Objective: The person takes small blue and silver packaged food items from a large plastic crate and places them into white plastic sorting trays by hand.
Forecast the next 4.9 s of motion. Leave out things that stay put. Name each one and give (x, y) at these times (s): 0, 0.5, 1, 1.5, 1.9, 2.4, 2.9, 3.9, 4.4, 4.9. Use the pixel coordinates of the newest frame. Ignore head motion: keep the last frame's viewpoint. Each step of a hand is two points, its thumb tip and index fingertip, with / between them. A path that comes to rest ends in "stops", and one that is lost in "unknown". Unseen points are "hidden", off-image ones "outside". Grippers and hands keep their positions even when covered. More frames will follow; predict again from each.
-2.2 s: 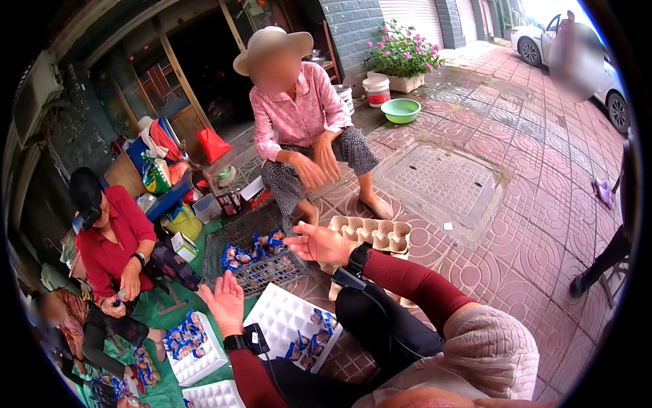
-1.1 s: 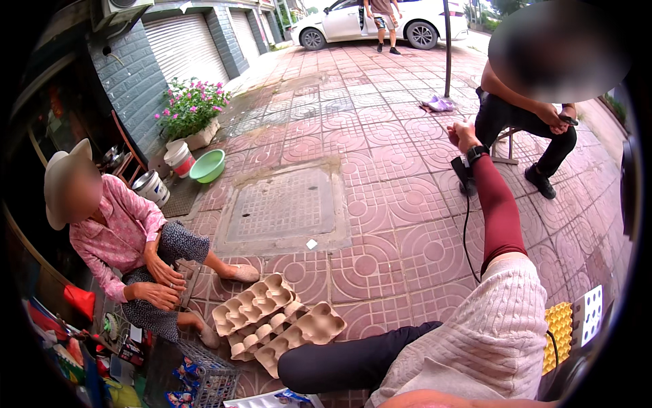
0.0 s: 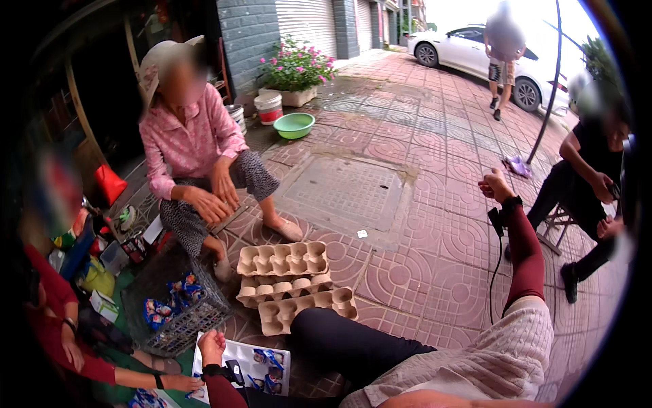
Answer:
left hand: (213, 331)/(214, 332) (203, 344)/(201, 343) (210, 345)/(208, 345) (158, 346)/(174, 346) (151, 369)/(166, 374) (149, 386)/(164, 388) outside (198, 378)/(197, 375) (204, 389)/(202, 384) (183, 371)/(189, 366)
right hand: (486, 178)/(491, 170) (421, 157)/(424, 153) (500, 183)/(499, 185) (335, 235)/(332, 235) (287, 276)/(285, 277) (287, 281)/(284, 281) (323, 274)/(318, 274) (277, 333)/(259, 328) (276, 349)/(258, 340) (250, 244)/(245, 247)

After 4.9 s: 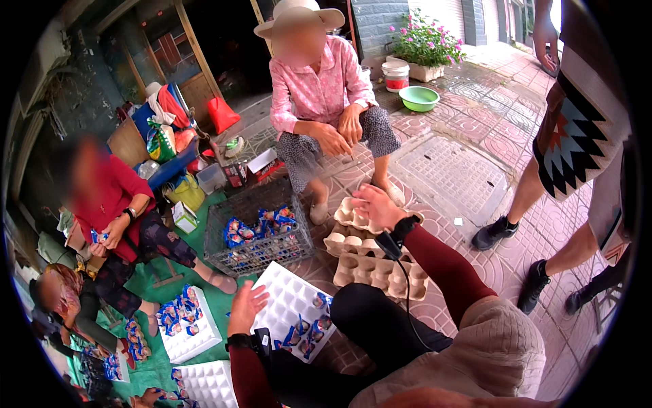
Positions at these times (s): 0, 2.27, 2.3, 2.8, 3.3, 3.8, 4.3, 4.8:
blue and silver food packet: hidden hidden hidden (282, 216) (267, 208) (280, 223) (281, 215) (276, 182)
blue and silver food packet: hidden hidden hidden hidden (277, 193) (293, 212) (275, 205) (248, 180)
left hand: (246, 284)/(253, 282) (247, 215)/(242, 211) (251, 218)/(246, 214) (283, 220)/(279, 213) (261, 196)/(263, 192) (297, 214)/(296, 210) (270, 200)/(272, 205) (241, 181)/(251, 181)
right hand: (366, 188)/(361, 190) (288, 236)/(283, 230) (288, 237)/(283, 231) (288, 238)/(282, 231) (283, 227)/(281, 209) (276, 217)/(279, 212) (280, 210)/(281, 209) (283, 180)/(277, 181)

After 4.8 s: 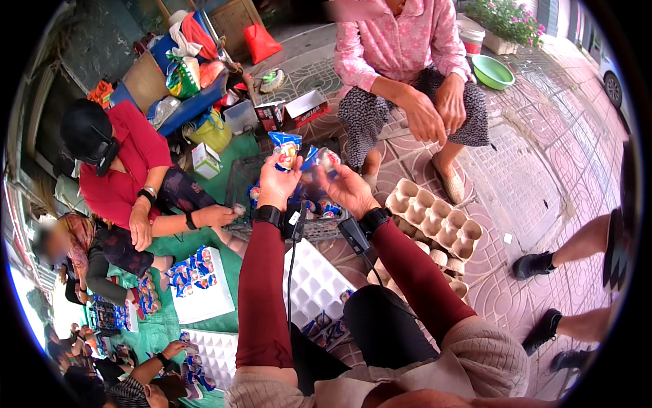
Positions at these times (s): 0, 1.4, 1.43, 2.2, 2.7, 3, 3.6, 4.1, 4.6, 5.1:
blue and silver food packet: (323, 161) (305, 140) (304, 141) (309, 196) hidden hidden hidden hidden hidden hidden
blue and silver food packet: (285, 151) (284, 127) (282, 128) (294, 180) hidden hidden hidden hidden hidden hidden
left hand: (275, 153)/(288, 152) (264, 129)/(284, 126) (263, 130)/(281, 128) (275, 181)/(289, 190) (286, 207)/(286, 207) (327, 317)/(322, 309) (323, 352)/(319, 336) (221, 300)/(239, 292) (218, 303)/(234, 295) (232, 300)/(246, 293)
right hand: (334, 163)/(326, 161) (360, 176)/(351, 173) (359, 176)/(350, 173) (377, 170)/(373, 167) (378, 168)/(373, 164) (350, 187)/(347, 183) (321, 257)/(316, 252) (445, 203)/(439, 207) (426, 215)/(416, 217) (475, 213)/(471, 216)

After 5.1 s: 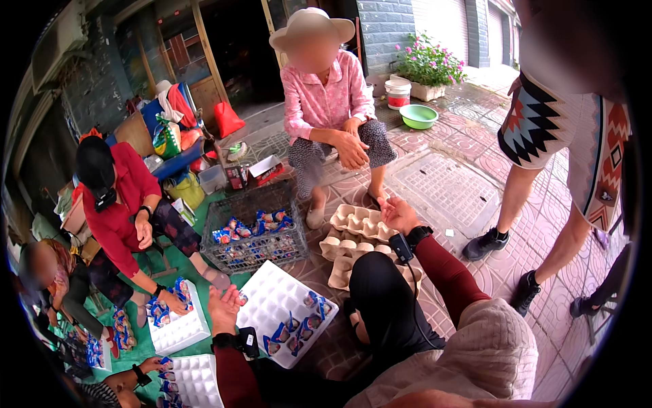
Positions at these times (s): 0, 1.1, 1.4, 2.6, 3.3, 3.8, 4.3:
left hand: (210, 287)/(221, 290) (257, 301)/(257, 300) (259, 304)/(258, 303) (262, 307)/(255, 304) (258, 310)/(252, 306) (256, 313)/(249, 311) (220, 237)/(201, 237)
right hand: (390, 198)/(387, 200) (394, 253)/(391, 249) (377, 259)/(370, 254) (342, 206)/(342, 200) (364, 220)/(363, 214) (456, 147)/(461, 137) (340, 232)/(335, 210)

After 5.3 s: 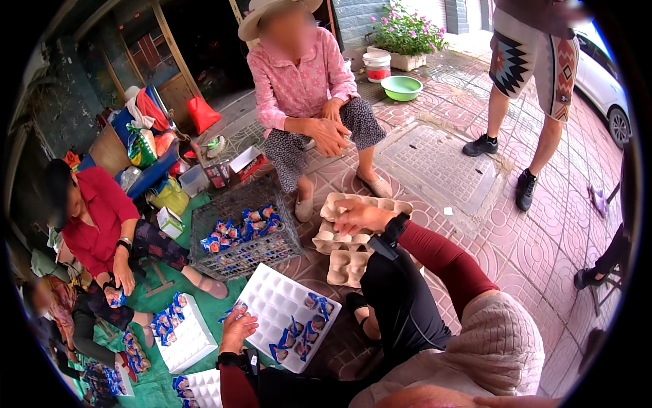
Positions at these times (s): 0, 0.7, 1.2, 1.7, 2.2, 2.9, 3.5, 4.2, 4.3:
left hand: (248, 314)/(244, 311) (263, 305)/(254, 301) (271, 321)/(261, 311) (241, 337)/(245, 341) (260, 335)/(256, 340) (315, 338)/(308, 339) (229, 320)/(229, 319) (247, 322)/(245, 318) (246, 323)/(245, 319)
right hand: (339, 219)/(336, 205) (433, 236)/(433, 226) (348, 260)/(336, 246) (328, 321)/(320, 313) (331, 329)/(323, 324) (320, 322)/(311, 301) (367, 261)/(359, 254) (369, 256)/(366, 253) (369, 257)/(366, 253)

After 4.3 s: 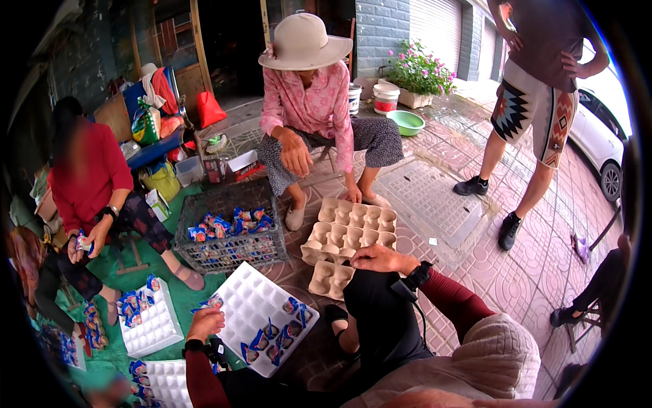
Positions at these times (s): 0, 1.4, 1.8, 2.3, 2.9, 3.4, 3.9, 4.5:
left hand: (223, 315)/(221, 312) (223, 315)/(221, 313) (223, 315)/(222, 314) (223, 315)/(222, 314) (221, 310)/(218, 311) (193, 246)/(212, 252) (84, 321)/(87, 323) (169, 289)/(171, 290)
right hand: (358, 264)/(354, 261) (356, 264)/(353, 263) (355, 264)/(353, 263) (356, 264)/(354, 262) (352, 263)/(349, 261) (355, 176)/(344, 179) (301, 220)/(298, 223) (312, 219)/(306, 222)

